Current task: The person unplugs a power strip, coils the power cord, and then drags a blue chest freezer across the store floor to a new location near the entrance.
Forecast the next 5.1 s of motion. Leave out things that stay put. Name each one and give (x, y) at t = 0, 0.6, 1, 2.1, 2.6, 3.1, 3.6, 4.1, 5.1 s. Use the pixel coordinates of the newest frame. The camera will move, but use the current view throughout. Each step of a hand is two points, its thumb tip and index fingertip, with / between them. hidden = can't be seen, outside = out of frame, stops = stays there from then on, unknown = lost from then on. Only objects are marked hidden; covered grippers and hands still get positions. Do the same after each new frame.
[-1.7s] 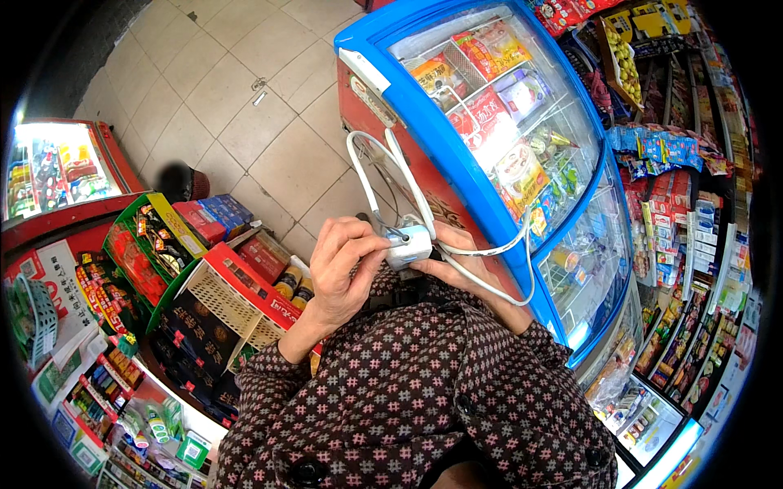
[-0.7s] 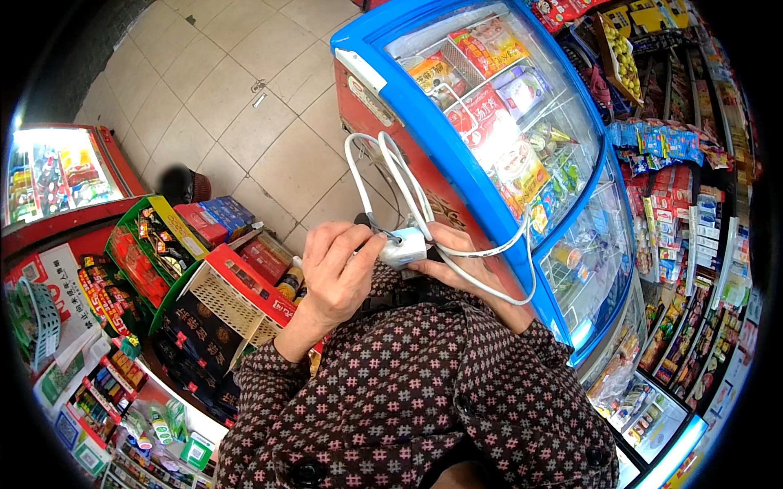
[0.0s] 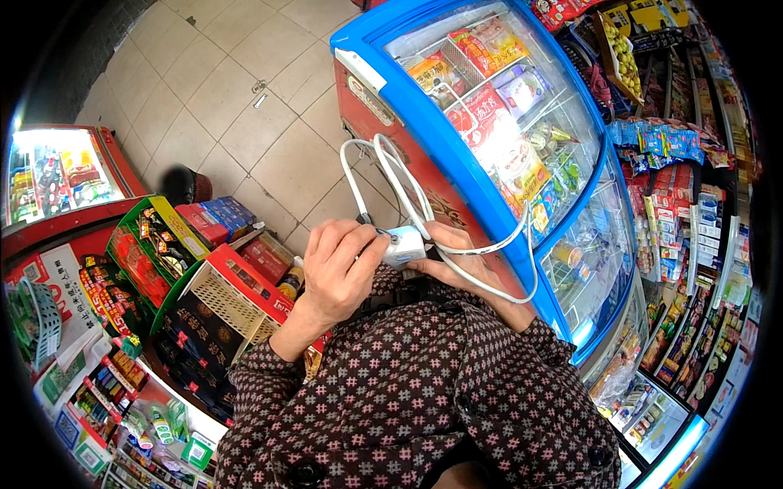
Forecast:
white power strip with cord: (404, 246) (441, 222) (528, 214) (716, 218) (664, 220) (592, 136) (546, 100) (501, 68) (562, 49)
grey freezer power cord: (387, 193) (387, 193) (397, 218) (438, 172) (550, 109) (522, 146) (547, 225) (547, 225) (518, 159)
left hand: (376, 253)/(382, 237) (355, 211)/(355, 201) (394, 230)/(390, 211) (273, 194)/(279, 200) (398, 98)/(393, 106) (456, 119)/(461, 95) (572, 164)/(569, 90) (522, 84)/(531, 47) (454, 195)/(448, 196)
right hand: (412, 266)/(412, 236) (448, 247)/(447, 202) (531, 245)/(530, 188) (724, 242)/(724, 223) (676, 230)/(673, 215) (645, 155)/(630, 146) (601, 100)/(587, 104) (620, 145)/(606, 137) (629, 248)/(622, 242)

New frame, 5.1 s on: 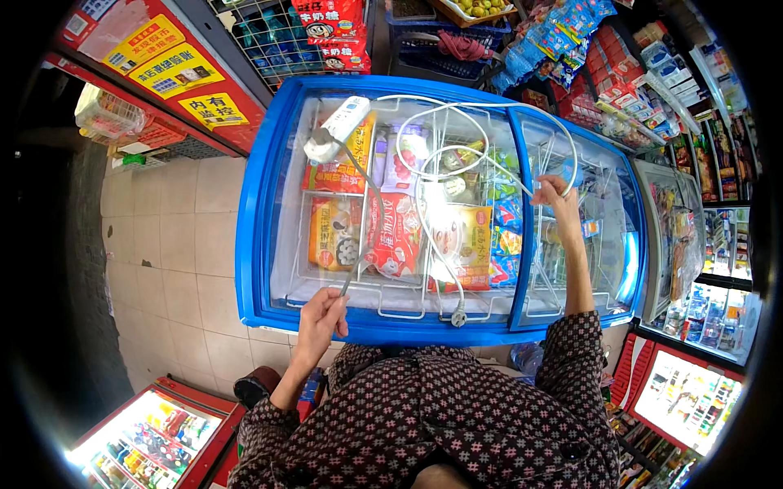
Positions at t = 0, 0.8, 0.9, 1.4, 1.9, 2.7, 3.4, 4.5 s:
white power strip with cord: (339, 128) (345, 98) stops
grey freezer power cord: (365, 244) (380, 216) (381, 217) (385, 210) (393, 200) (386, 193) (381, 224) (432, 230)
left hand: (344, 300)/(345, 300) (385, 221)/(386, 224) (386, 221)/(387, 225) (393, 216)/(393, 223) (396, 209)/(396, 214) (397, 213)/(398, 212) (392, 237)/(400, 235) (349, 269)/(350, 262)
right hand: (547, 181)/(541, 179) (569, 234)/(569, 232) (538, 253)/(545, 246) (451, 290)/(459, 286) (533, 298)/(536, 293) (567, 285)/(571, 281) (394, 308)/(390, 292) (440, 272)/(435, 276)

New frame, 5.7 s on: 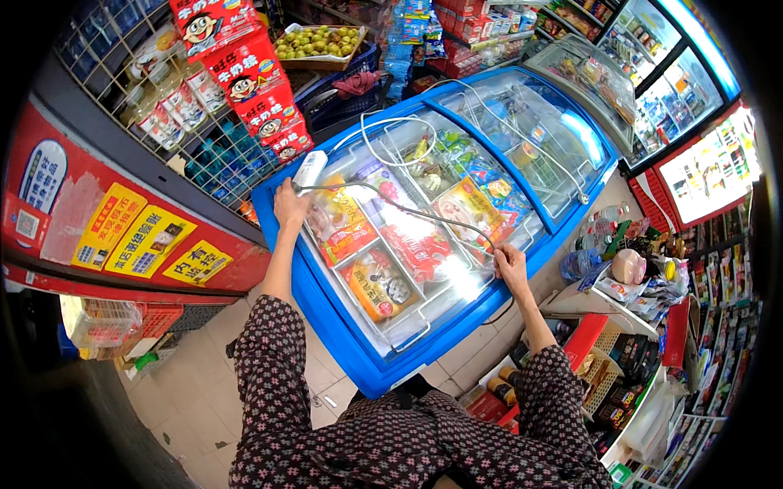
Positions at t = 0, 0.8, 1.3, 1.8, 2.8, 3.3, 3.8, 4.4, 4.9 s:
white power strip with cord: (308, 172) (353, 162) (332, 160) (334, 162) (363, 222) stops
grey freezer power cord: (422, 215) (441, 197) (444, 184) (435, 186) (470, 241) stops
blue chest freezer: (440, 202) (440, 202) (440, 202) (440, 202) (440, 202) (440, 202) (439, 212) (446, 209) (450, 237)
left hand: (310, 194)/(288, 178) (357, 184)/(341, 169) (332, 181)/(313, 162) (335, 187)/(316, 164) (315, 255)/(303, 233) (297, 231)/(286, 214) (294, 185)/(279, 169) (281, 183)/(271, 178) (293, 235)/(279, 229)
right hand: (496, 254)/(494, 254) (493, 252)/(491, 254) (515, 215)/(513, 209) (506, 224)/(505, 218) (524, 283)/(527, 269) (470, 321)/(492, 297) (417, 347)/(455, 345) (421, 355)/(458, 348) (463, 383)/(495, 371)

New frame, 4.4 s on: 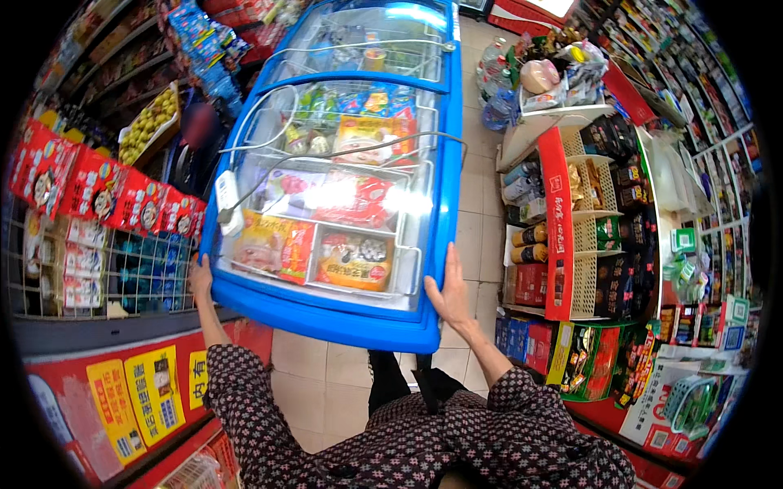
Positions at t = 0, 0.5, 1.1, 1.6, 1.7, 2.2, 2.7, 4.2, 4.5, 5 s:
blue chest freezer: (349, 153) (369, 173) (381, 185) (368, 182) (373, 178) (393, 199) (395, 259) (399, 460) (396, 484) outside
left hand: (205, 253)/(196, 258) (247, 284)/(234, 290) (363, 319)/(355, 306) (353, 311)/(350, 305) (352, 305)/(349, 301) (350, 314)/(345, 308) (357, 371)/(352, 365) outside outside outside
right hand: (432, 279)/(457, 245) (490, 270)/(506, 238) (449, 320)/(449, 304) (444, 314)/(444, 301) (444, 310)/(444, 300) (441, 326)/(443, 316) (436, 388)/(448, 377) outside outside outside

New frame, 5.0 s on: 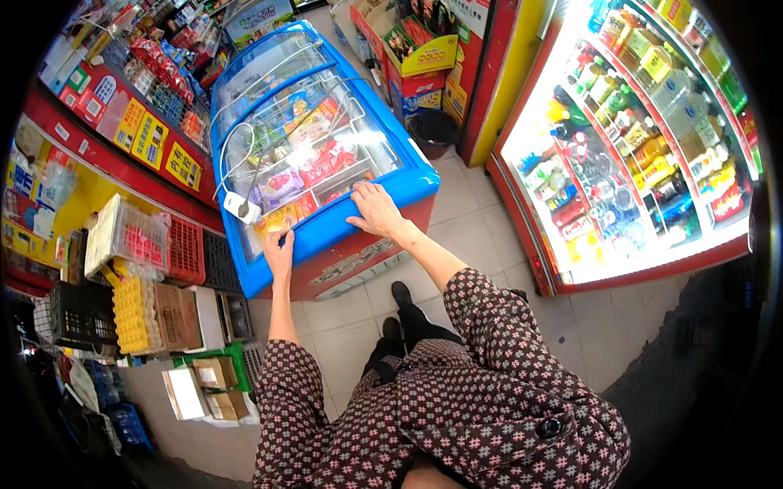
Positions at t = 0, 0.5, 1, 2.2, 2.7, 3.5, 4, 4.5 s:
blue chest freezer: (306, 144) (312, 204) (348, 272) (458, 431) (486, 469) (494, 464) (487, 435) (465, 409)
left hand: (289, 232)/(286, 231) (293, 316)/(290, 314) (340, 395)/(335, 392) outside outside outside (509, 482)/(509, 481) outside
right hand: (348, 220)/(354, 195) (360, 320)/(367, 300) (419, 403)/(423, 389) outside outside (531, 484)/(533, 483) (538, 452)/(538, 449) (512, 456)/(520, 452)

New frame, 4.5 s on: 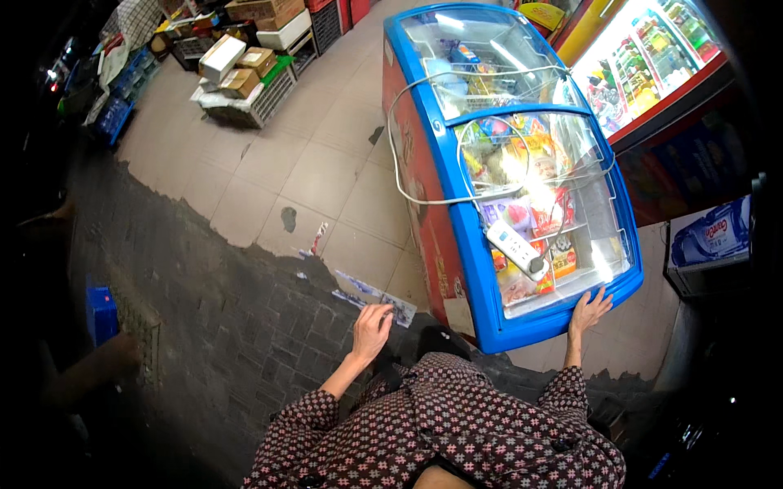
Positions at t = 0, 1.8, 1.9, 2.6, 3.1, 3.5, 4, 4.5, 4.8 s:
blue chest freezer: (508, 165) (490, 86) (490, 86) (479, 80) (484, 101) (483, 103) (487, 115) (466, 110) (452, 112)
left hand: (385, 305)/(385, 297) (349, 28)/(351, 33) (354, 25)/(356, 30) outside (519, 11)/(519, 18) (523, 15)/(513, 21) (522, 15)/(515, 20) (487, 5)/(481, 13) (458, 6)/(454, 12)
right hand: (584, 285)/(600, 279) (358, 69)/(358, 75) (358, 68)/(357, 75) (352, 51)/(355, 57) (356, 55)/(356, 59) (363, 45)/(370, 50) (360, 51)/(364, 57) (325, 68)/(337, 63) (302, 81)/(309, 95)

